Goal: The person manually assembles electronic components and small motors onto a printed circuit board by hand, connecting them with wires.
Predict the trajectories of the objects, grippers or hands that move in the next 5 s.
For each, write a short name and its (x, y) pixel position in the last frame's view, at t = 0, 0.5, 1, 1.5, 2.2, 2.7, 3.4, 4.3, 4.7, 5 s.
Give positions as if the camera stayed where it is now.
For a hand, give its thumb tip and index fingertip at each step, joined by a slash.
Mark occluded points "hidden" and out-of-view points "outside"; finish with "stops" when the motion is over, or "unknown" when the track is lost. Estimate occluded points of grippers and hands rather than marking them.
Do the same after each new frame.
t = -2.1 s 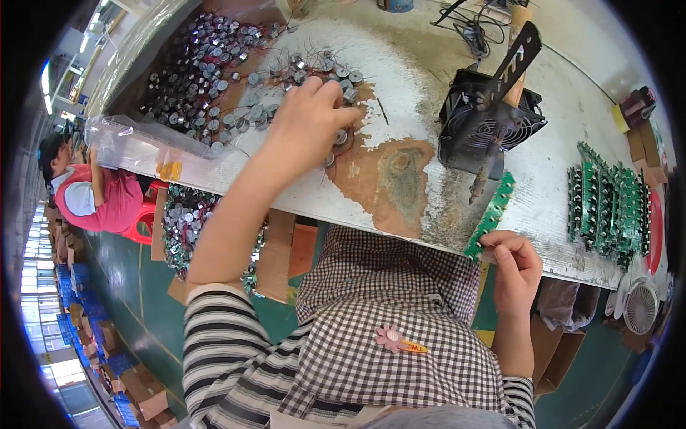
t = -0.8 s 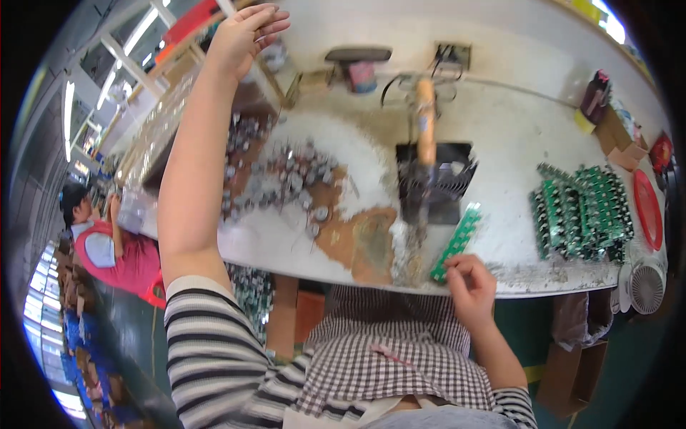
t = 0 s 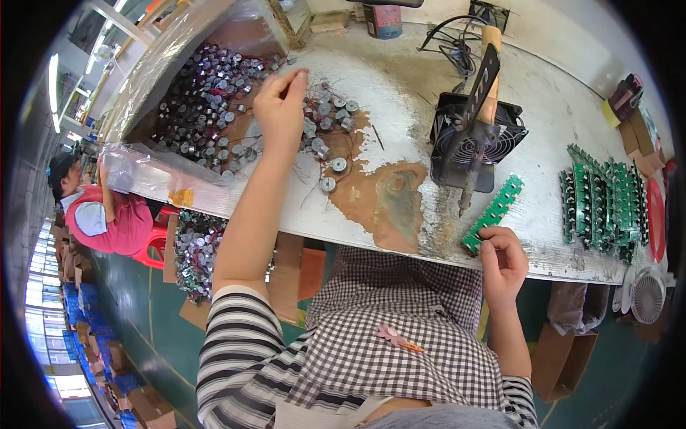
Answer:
green circuit board strip: (493, 213) (491, 200) (494, 200) (497, 195) (494, 196) (494, 193) (494, 217) (486, 218) (483, 207) (482, 207)
small round wired motor: hidden (408, 263) hidden hidden hidden hidden hidden (415, 176) stops
left hand: (307, 77)/(305, 70) (421, 224)/(433, 222) (443, 228)/(438, 228) (450, 226)/(445, 222) (449, 226)/(444, 223) (450, 220)/(445, 217) (436, 212)/(433, 198) (328, 128)/(327, 112) (406, 239)/(406, 235) (432, 220)/(433, 221)
right hand: (486, 245)/(488, 246) (470, 243)/(477, 244) (472, 244)/(480, 245) (469, 239)/(478, 242) (468, 243)/(476, 246) (470, 237)/(479, 238) (493, 239)/(494, 242) (481, 239)/(485, 241) (465, 237)/(472, 235) (459, 241)/(469, 240)

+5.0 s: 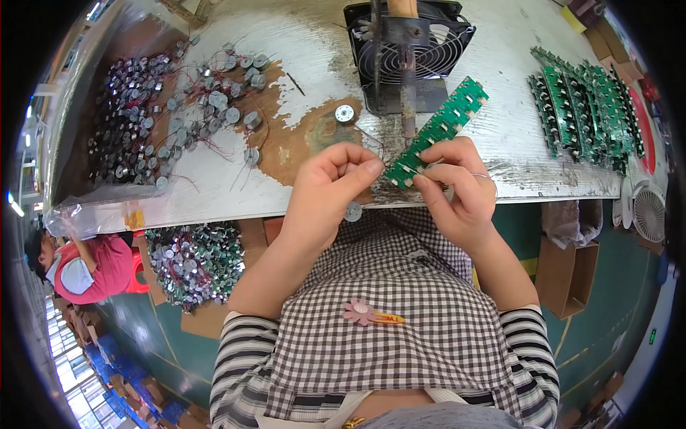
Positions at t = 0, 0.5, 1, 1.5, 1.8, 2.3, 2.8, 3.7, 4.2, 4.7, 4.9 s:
green circuit board strip: (436, 132) (443, 129) (443, 120) (439, 134) (438, 123) (443, 144) (430, 154) (432, 148) (429, 137) (430, 149) (428, 148)
small round wired motor: (353, 211) (359, 175) (359, 167) hidden hidden hidden (352, 129) stops
thin solder wire: (411, 171) (419, 168) (416, 161) (418, 168) (416, 155) hidden hidden (420, 170) (418, 159) (421, 180) (418, 171)
left hand: (376, 163)/(379, 163) (394, 168)/(386, 167) (394, 165)/(386, 167) (394, 160)/(390, 160) (395, 151)/(388, 151) (403, 170)/(396, 167) (264, 106)/(256, 103) (391, 169)/(385, 169) (396, 158)/(393, 158) (398, 167)/(393, 167) (396, 160)/(392, 160)
right hand: (419, 179)/(429, 176) (429, 174)/(439, 176) (425, 169)/(434, 170) (427, 174)/(436, 175) (425, 164)/(434, 165) (437, 174)/(445, 171) (445, 163)/(446, 165) (429, 177)/(436, 176) (426, 168)/(435, 167) (427, 182)/(437, 180) (427, 178)/(436, 176)

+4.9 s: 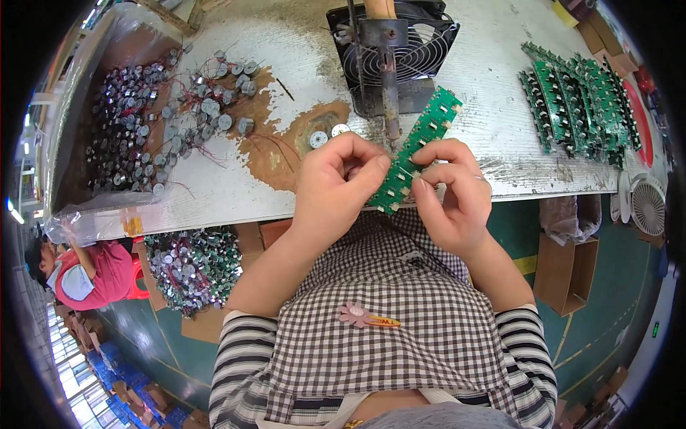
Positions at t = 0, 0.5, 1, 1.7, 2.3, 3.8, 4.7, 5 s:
green circuit board strip: (416, 149) (413, 148) (412, 144) (407, 167) (409, 164) (410, 146) (407, 160) (414, 173)
thin solder wire: (406, 173) (400, 169) (400, 162) (414, 171) (423, 176) (401, 159) (400, 164) hidden
left hand: (384, 163)/(380, 163) (382, 162)/(376, 164) (382, 157)/(376, 160) (255, 135)/(260, 124) (273, 163)/(276, 155) (386, 160)/(377, 161) (388, 163)/(379, 163) (394, 174)/(383, 166)
right hand: (416, 180)/(424, 178) (408, 175)/(416, 176) (408, 170)/(416, 170) (431, 164)/(433, 166) (428, 183)/(436, 181) (409, 165)/(417, 166) (406, 173)/(414, 170) (438, 158)/(445, 161)

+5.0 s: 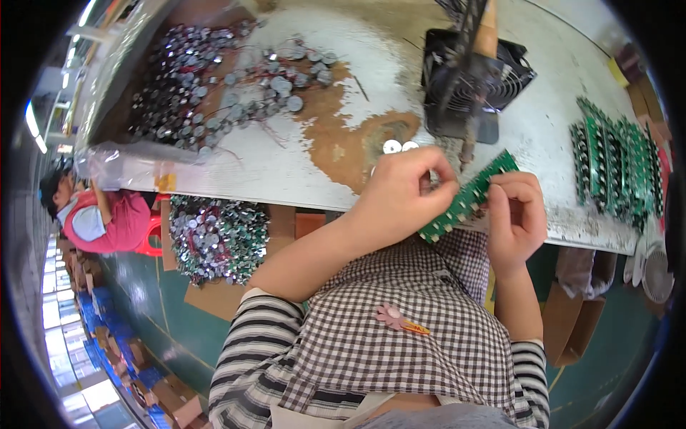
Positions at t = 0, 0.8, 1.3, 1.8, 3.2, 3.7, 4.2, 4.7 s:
green circuit board strip: (468, 196) (458, 199) (458, 198) (454, 195) (455, 197) (451, 197) (450, 208) (447, 207)
small round wired motor: hidden hidden hidden hidden (416, 187) (412, 185) (398, 188) (398, 188)
left hand: (451, 193)/(443, 183) (262, 50)/(262, 49) (332, 116)/(347, 119) (412, 189)/(411, 185) (446, 184)/(441, 180) (441, 186)/(437, 182) (286, 117)/(278, 92) (231, 85)/(233, 78)
right hand: (492, 187)/(498, 191) (485, 184)/(489, 189) (481, 186)/(486, 190) (477, 198)/(484, 201) (466, 197)/(475, 197) (459, 196)/(468, 195) (494, 185)/(495, 188) (490, 182)/(490, 184)

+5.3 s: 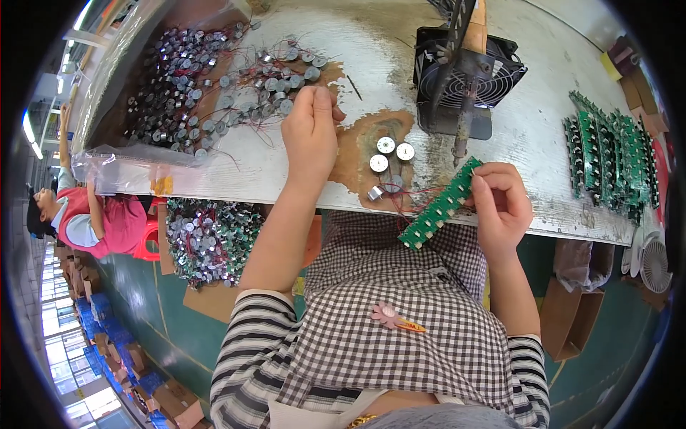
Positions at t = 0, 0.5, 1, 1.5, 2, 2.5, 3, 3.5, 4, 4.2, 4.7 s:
small round wired motor: hidden hidden hidden hidden hidden (407, 181) (407, 181) hidden hidden hidden (385, 210)
left hand: (320, 88)/(331, 102) (381, 152)/(385, 154) (440, 183)/(434, 178) (440, 182)/(437, 182) (441, 178)/(438, 180) (435, 186)/(431, 188) (437, 185)/(432, 186) (443, 174)/(433, 178) (441, 169)/(430, 175) (440, 173)/(430, 177) (260, 84)/(254, 83)
right hand: (478, 181)/(480, 183) (479, 189)/(481, 192) (465, 197)/(472, 196) (464, 189)/(471, 188) (464, 187)/(471, 186) (469, 196)/(475, 194) (464, 193)/(470, 190) (464, 195)/(470, 192) (461, 189)/(467, 187) (462, 193)/(467, 193) (477, 181)/(480, 183)

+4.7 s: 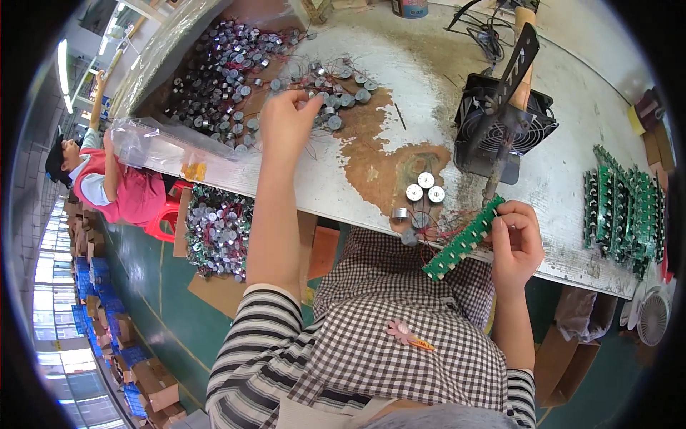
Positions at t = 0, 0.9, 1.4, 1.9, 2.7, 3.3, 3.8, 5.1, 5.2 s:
green circuit board strip: (465, 238) (455, 240) (454, 243) (456, 241) (451, 245) (453, 248) (445, 248) (408, 208) (413, 211)
left hand: (312, 95)/(305, 93) (444, 210)/(446, 203) (463, 215)/(457, 213) (469, 212)/(463, 212) (468, 213)/(462, 213) (455, 210)/(453, 199) (413, 254)/(430, 245) (398, 187)/(409, 192) (402, 186)/(414, 199)
right hand: (497, 221)/(500, 223) (490, 230)/(494, 228) (482, 237)/(489, 237) (481, 226)/(487, 228) (480, 225)/(485, 226) (478, 229)/(483, 230) (482, 228)/(489, 228) (422, 219)/(424, 206) (426, 219)/(428, 208)

